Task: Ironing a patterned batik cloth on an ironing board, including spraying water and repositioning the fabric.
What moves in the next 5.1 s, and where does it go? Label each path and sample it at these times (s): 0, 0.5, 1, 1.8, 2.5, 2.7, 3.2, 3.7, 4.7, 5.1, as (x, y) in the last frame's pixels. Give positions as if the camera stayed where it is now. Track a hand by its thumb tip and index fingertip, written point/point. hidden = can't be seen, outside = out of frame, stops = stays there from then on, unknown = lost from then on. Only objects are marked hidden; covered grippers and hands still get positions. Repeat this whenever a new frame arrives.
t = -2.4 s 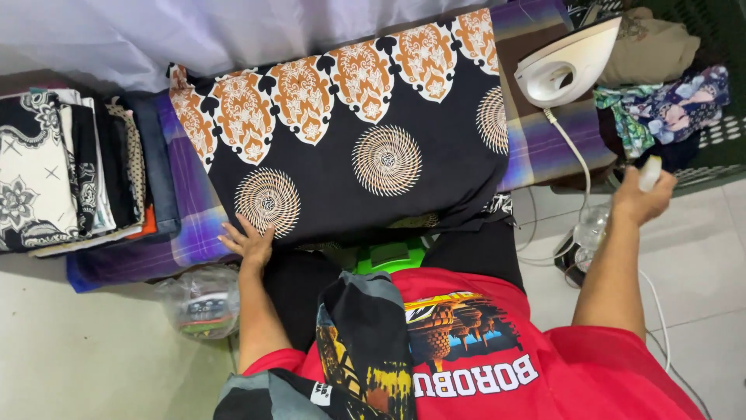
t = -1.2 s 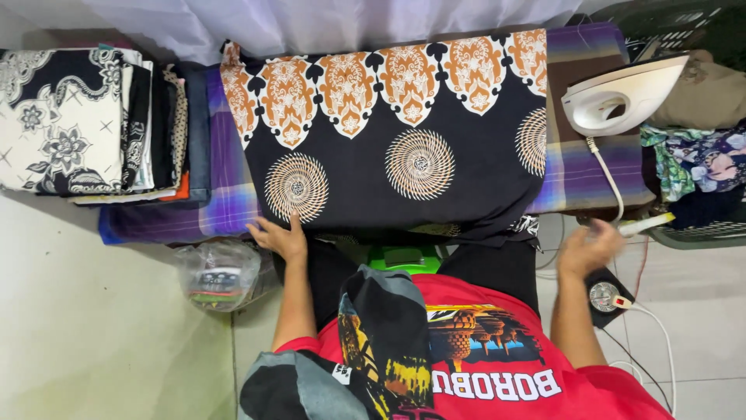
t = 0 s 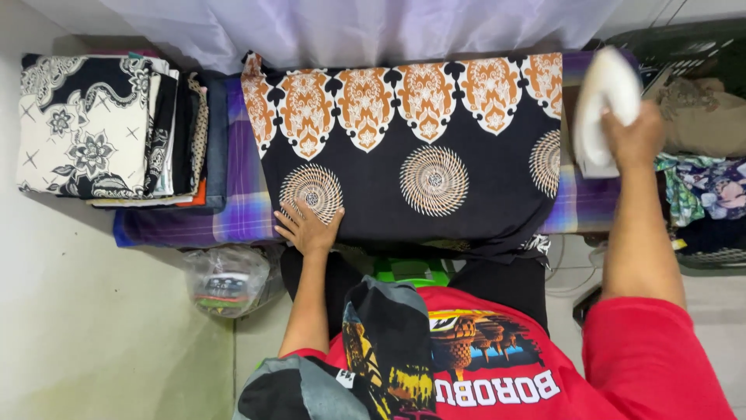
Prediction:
white electric iron: (606, 111) (468, 183) (506, 97) (286, 107) (391, 90) (480, 94) (544, 123) (366, 140) (512, 157) (488, 167)
left hand: (341, 212)/(295, 200) (324, 197)/(288, 197) (325, 195)/(288, 195) (325, 191)/(288, 191) (327, 195)/(289, 193) (325, 195)/(287, 194) (326, 198)/(288, 195) (330, 197)/(291, 194) (281, 212)/(253, 213) (278, 215)/(253, 214)
right hand: (606, 115)/(629, 114) (456, 186)/(478, 172) (486, 77)/(515, 77) (261, 100)/(276, 89) (375, 76)/(390, 67) (465, 70)/(485, 64) (536, 91)/(556, 94) (346, 115)/(362, 115) (508, 127)/(521, 135) (484, 141)/(488, 144)

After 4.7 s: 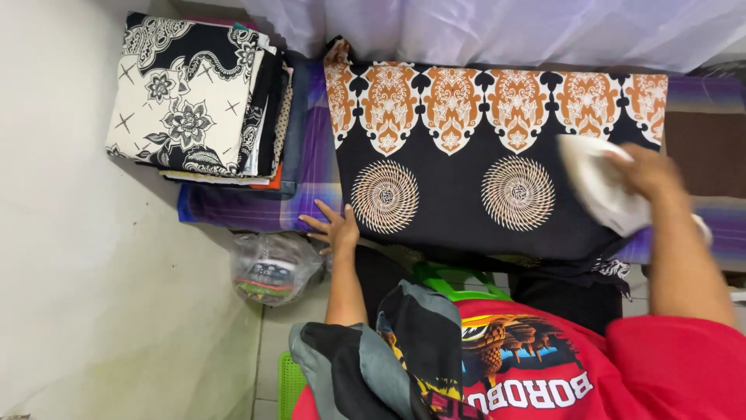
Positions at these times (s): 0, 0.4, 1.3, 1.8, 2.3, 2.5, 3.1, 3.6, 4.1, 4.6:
white electric iron: (604, 182) (578, 189) (567, 211) (545, 212) (503, 211) (573, 203) (643, 123) (604, 199) (575, 181) (567, 117)
left hand: (346, 206)/(315, 203) (342, 209)/(314, 203) (341, 209)/(315, 201) (339, 210)/(314, 202) (367, 209)/(318, 205) (367, 210)/(316, 205) (377, 220)/(316, 206) stops
right hand: (608, 151)/(616, 160) (581, 163)/(581, 165) (572, 205)/(562, 190) (547, 204)/(541, 189) (497, 205)/(493, 188) (572, 192)/(575, 173) (647, 98)/(664, 91) (604, 194)/(603, 174) (573, 177)/(584, 160) (561, 103)/(574, 91)

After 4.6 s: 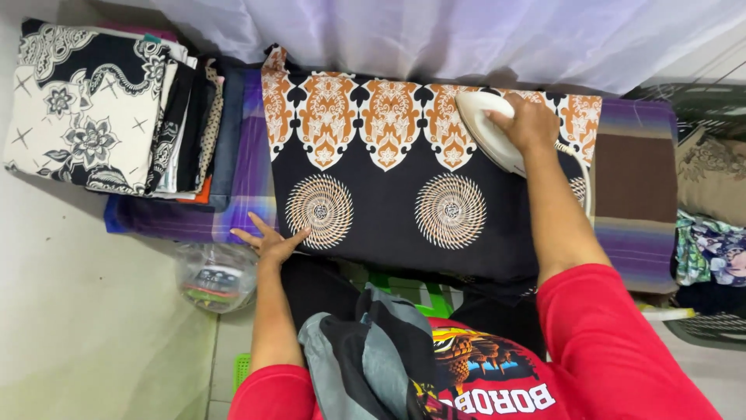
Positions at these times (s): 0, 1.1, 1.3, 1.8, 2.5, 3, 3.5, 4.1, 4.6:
white electric iron: (495, 131) (376, 121) (372, 122) (334, 206) (302, 129) (348, 205) (480, 222) (419, 237) (499, 245)
right hand: (488, 117)/(503, 105) (366, 112)/(379, 96) (359, 117)/(371, 97) (322, 208)/(321, 186) (289, 124)/(297, 105) (334, 207)/(342, 187) (473, 216)/(483, 199) (419, 234)/(414, 212) (498, 238)/(499, 216)

